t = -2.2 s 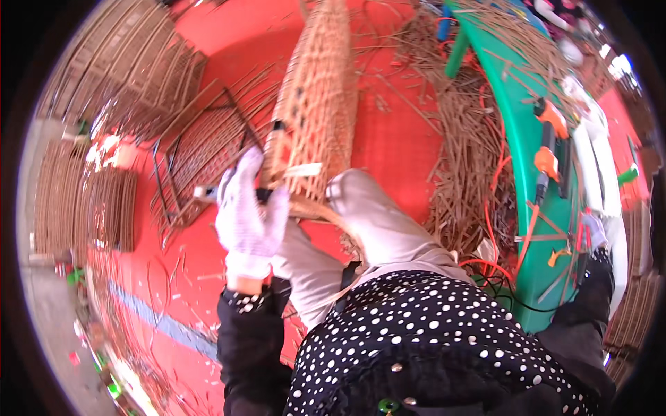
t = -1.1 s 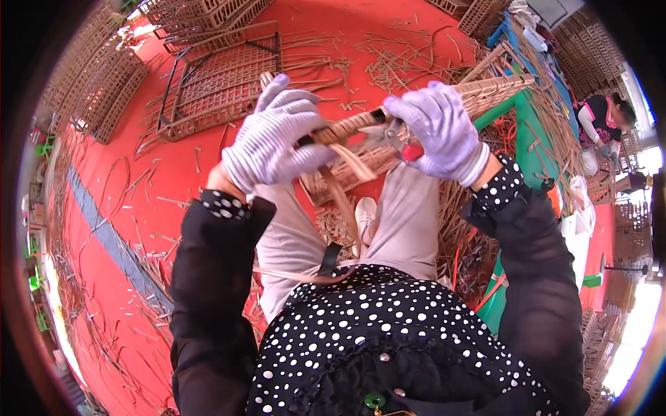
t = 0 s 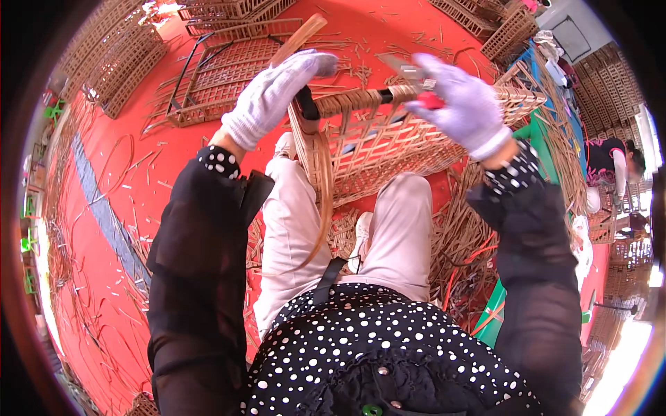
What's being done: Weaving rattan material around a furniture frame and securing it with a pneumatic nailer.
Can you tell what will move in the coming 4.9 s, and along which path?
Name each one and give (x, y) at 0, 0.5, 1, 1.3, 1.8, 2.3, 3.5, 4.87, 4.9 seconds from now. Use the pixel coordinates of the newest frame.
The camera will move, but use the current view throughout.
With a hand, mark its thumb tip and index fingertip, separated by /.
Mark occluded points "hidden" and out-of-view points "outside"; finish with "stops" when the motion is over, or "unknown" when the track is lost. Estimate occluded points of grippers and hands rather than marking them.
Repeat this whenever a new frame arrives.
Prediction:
woven rattan furniture frame: (385, 135) (399, 145) (408, 144) (353, 179) (373, 151) (376, 177) (337, 129) (296, 157) (294, 155)
long rattan binding strip: (325, 224) (325, 224) (328, 240) (431, 179) (221, 167) (240, 76) hidden hidden hidden
left hand: (305, 77)/(320, 65) (309, 123)/(289, 91) (321, 176)/(298, 115) (342, 161)/(336, 115) (358, 179)/(348, 150) (374, 204)/(346, 161) (241, 35)/(246, 34) unknown
right hand: (417, 108)/(424, 58) (536, 287)/(555, 283) (349, 207)/(326, 193) (349, 114)/(333, 118) (316, 182)/(322, 202) (301, 89)/(307, 119) (366, 178)/(365, 172) (315, 229)/(309, 217) (314, 232)/(308, 220)

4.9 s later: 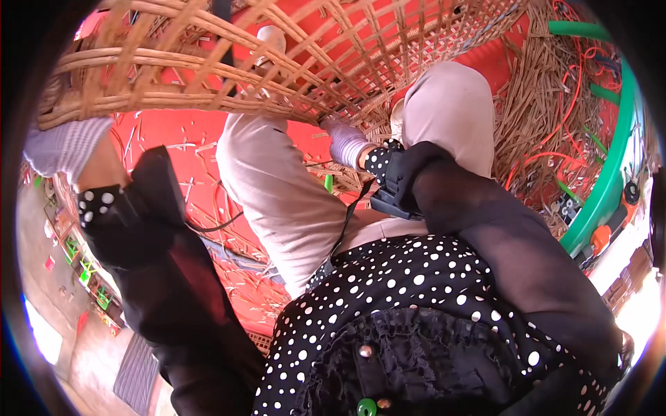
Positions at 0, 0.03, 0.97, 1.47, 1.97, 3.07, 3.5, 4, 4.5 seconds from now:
woven rattan furniture frame: (281, 60) (277, 60) outside hidden (512, 401) (498, 355) (576, 191) (562, 115) (515, 341)
long rattan binding strip: hidden hidden hidden outside (126, 237) (163, 294) (119, 328) (93, 303) (137, 313)
orange pneumatic nailer: (623, 255) (623, 255) (623, 255) (623, 255) (623, 255) (623, 255) (623, 255) (607, 198) (638, 232)
right hand: (336, 146)/(324, 129) (335, 149)/(325, 133) outside outside (386, 339)/(387, 298) (356, 356)/(374, 315) unknown

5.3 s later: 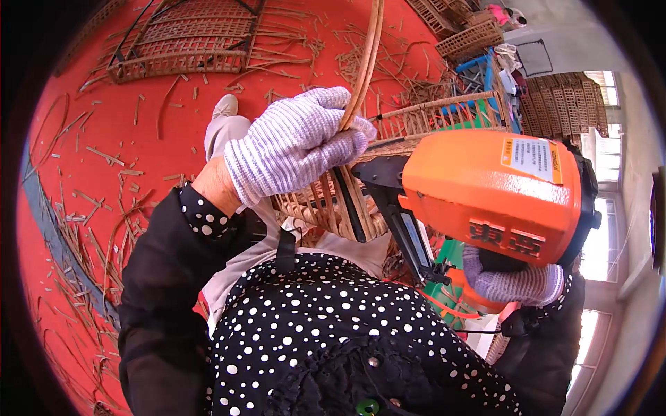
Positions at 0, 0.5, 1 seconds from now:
left hand: (359, 148)/(369, 135) (360, 148)/(372, 135) (336, 140)/(346, 125)
right hand: (486, 222)/(473, 216) (479, 229)/(468, 223) (462, 239)/(441, 233)

